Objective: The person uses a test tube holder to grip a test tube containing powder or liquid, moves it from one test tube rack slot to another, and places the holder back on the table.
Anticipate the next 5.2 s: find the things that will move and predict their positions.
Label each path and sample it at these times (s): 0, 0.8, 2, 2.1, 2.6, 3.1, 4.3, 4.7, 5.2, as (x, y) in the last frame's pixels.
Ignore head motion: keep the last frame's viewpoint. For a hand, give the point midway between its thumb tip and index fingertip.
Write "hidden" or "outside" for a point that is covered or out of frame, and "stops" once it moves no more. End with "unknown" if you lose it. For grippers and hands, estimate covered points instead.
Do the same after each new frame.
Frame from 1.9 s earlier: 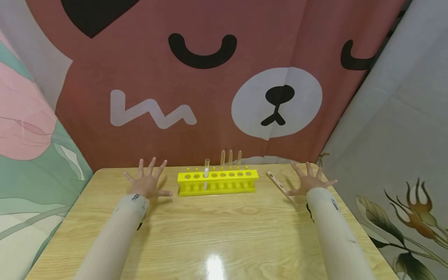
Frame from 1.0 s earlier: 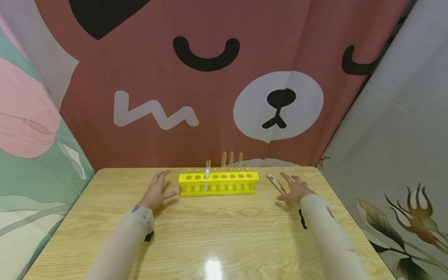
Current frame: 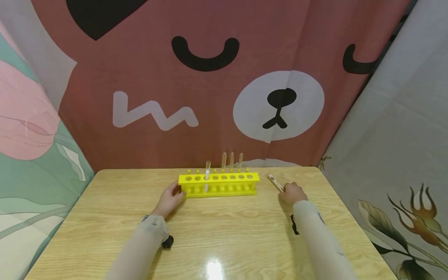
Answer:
wooden test tube holder: (281, 189) (280, 188) (282, 186) (282, 186) (281, 182) (279, 175) (264, 172) (256, 171) (247, 170)
right hand: (284, 195) (284, 193) (288, 187) (289, 189) (286, 188) (284, 183) (269, 180) (259, 180) (249, 179)

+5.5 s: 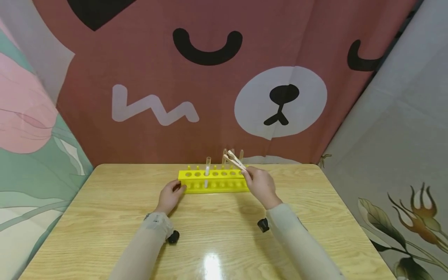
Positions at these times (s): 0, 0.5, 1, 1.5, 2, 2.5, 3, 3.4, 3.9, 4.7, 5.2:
wooden test tube holder: (242, 166) (232, 166) (226, 166) (222, 165) (221, 165) (220, 165) (221, 165) (220, 165) (220, 165) (219, 171) (219, 175)
right hand: (244, 174) (235, 173) (228, 174) (224, 172) (223, 171) (223, 171) (223, 171) (223, 172) (223, 173) (224, 180) (222, 182)

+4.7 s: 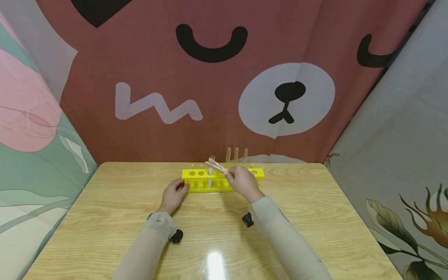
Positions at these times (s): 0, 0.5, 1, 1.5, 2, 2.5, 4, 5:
wooden test tube holder: (223, 170) (223, 174) (222, 175) (223, 175) (223, 175) (224, 171) (237, 163) (231, 171)
glass test tube with white contents: (211, 171) (211, 171) (211, 171) (211, 172) (211, 172) (212, 167) (225, 158) (220, 167)
right hand: (228, 179) (226, 182) (226, 182) (225, 182) (225, 181) (228, 176) (239, 168) (234, 177)

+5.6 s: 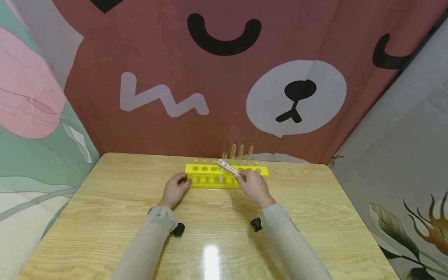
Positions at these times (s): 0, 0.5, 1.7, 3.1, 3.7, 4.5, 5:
wooden test tube holder: (233, 171) (233, 172) (234, 170) (234, 160) (244, 157) (269, 159) (282, 168)
right hand: (237, 177) (237, 179) (236, 177) (236, 167) (246, 164) (271, 166) (283, 173)

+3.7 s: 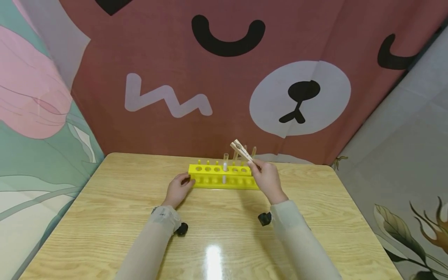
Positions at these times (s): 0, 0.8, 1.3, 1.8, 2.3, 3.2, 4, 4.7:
wooden test tube holder: (247, 157) (273, 160) (286, 169) (287, 175) (284, 181) (283, 186) stops
right hand: (249, 164) (274, 167) (286, 174) (288, 181) (287, 186) (286, 190) stops

